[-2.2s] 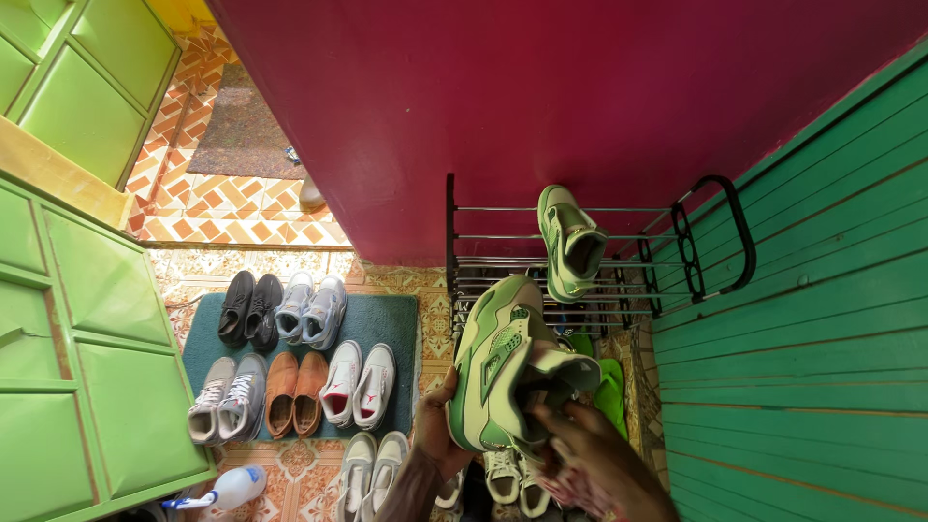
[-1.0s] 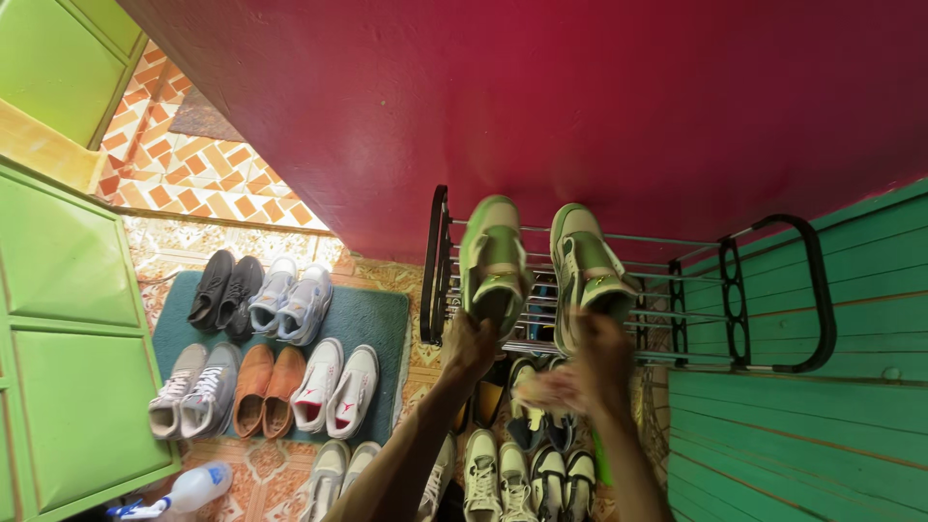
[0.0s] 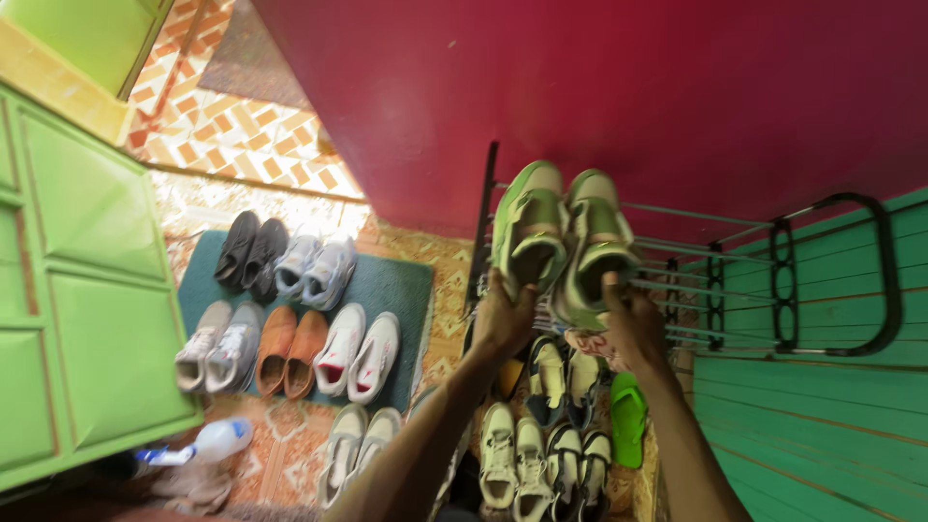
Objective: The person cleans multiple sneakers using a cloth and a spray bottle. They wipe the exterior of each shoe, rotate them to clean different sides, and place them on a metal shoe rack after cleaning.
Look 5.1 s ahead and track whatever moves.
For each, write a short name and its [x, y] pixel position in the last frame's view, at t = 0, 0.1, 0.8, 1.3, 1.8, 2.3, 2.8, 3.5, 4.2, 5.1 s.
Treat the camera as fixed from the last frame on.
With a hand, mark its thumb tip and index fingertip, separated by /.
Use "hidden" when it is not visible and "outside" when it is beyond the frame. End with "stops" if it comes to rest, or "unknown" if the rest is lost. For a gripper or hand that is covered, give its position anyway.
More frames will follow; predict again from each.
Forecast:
green and white sneaker: [529, 235] [539, 233] [581, 220] [581, 220] hidden hidden hidden hidden hidden hidden
green and white sneaker: [596, 249] [604, 243] [650, 232] [650, 232] hidden hidden hidden hidden hidden hidden
pink patterned cloth: [592, 345] [593, 359] [429, 411] [340, 409] [275, 451] [268, 481] [269, 484] [260, 382] [412, 328] [423, 327]
white spray bottle with blue nozzle: [215, 442] [215, 442] [215, 442] [215, 442] [215, 442] [239, 466] [240, 451] [337, 416] [446, 395] [468, 410]
left hand: [529, 285]/[494, 271] [538, 300]/[502, 290] [410, 396]/[420, 406] [298, 394]/[332, 391] [267, 442]/[282, 436] [252, 494]/[262, 485] [246, 497]/[257, 476] [261, 383]/[260, 366] [400, 313]/[412, 309] [406, 311]/[423, 304]
right hand: [612, 279]/[607, 300] [638, 288]/[619, 308] [437, 399]/[427, 384] [368, 413]/[362, 383] [283, 445]/[279, 435] [230, 463]/[222, 429] [214, 455]/[202, 437] [339, 393]/[310, 379] [454, 368]/[440, 351] [462, 381]/[463, 376]

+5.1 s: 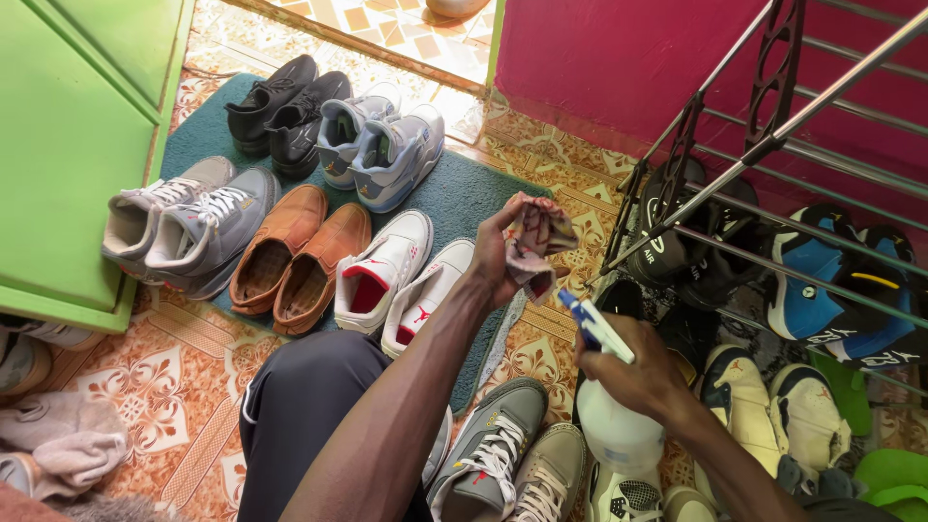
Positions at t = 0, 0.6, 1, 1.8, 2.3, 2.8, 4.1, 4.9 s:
pink patterned cloth: [536, 244] [540, 251] [543, 262] [543, 260] [496, 217] [176, 133] [372, 233] [540, 266]
white spray bottle with blue nozzle: [619, 406] [631, 396] [620, 399] [619, 376] [561, 322] [313, 256] [167, 403] [167, 403]
brown leather loafer: [322, 268] [322, 268] [322, 268] [322, 268] [322, 268] [322, 268] [322, 268] [350, 261]
left hand: [519, 199]/[547, 204] [532, 208]/[552, 215] [540, 212]/[572, 237] [537, 207]/[575, 239] [480, 167]/[518, 170] [112, 73]/[158, 53] [375, 220]/[373, 216] [339, 249]/[353, 247]
right hand: [586, 360]/[586, 355] [609, 335]/[603, 338] [595, 352]/[581, 338] [605, 336]/[596, 329] [564, 288]/[571, 277] [314, 209]/[310, 200] [359, 211]/[341, 226] [563, 255]/[552, 254]

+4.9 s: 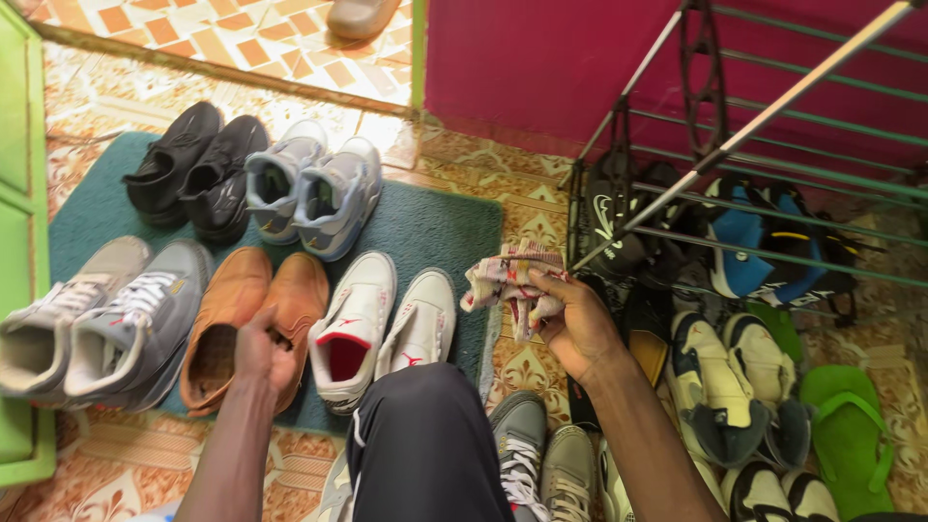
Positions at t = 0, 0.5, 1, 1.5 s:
pink patterned cloth: [515, 287] [539, 287] [564, 278] [569, 255]
brown leather loafer: [293, 322] [298, 224] [486, 296] [543, 317]
left hand: [272, 309]/[287, 301] [271, 289]/[282, 240] [463, 301]/[489, 253] [522, 294]/[550, 263]
right hand: [536, 272]/[522, 272] [589, 257]/[546, 238] [525, 314]/[532, 269] [572, 271]/[572, 210]

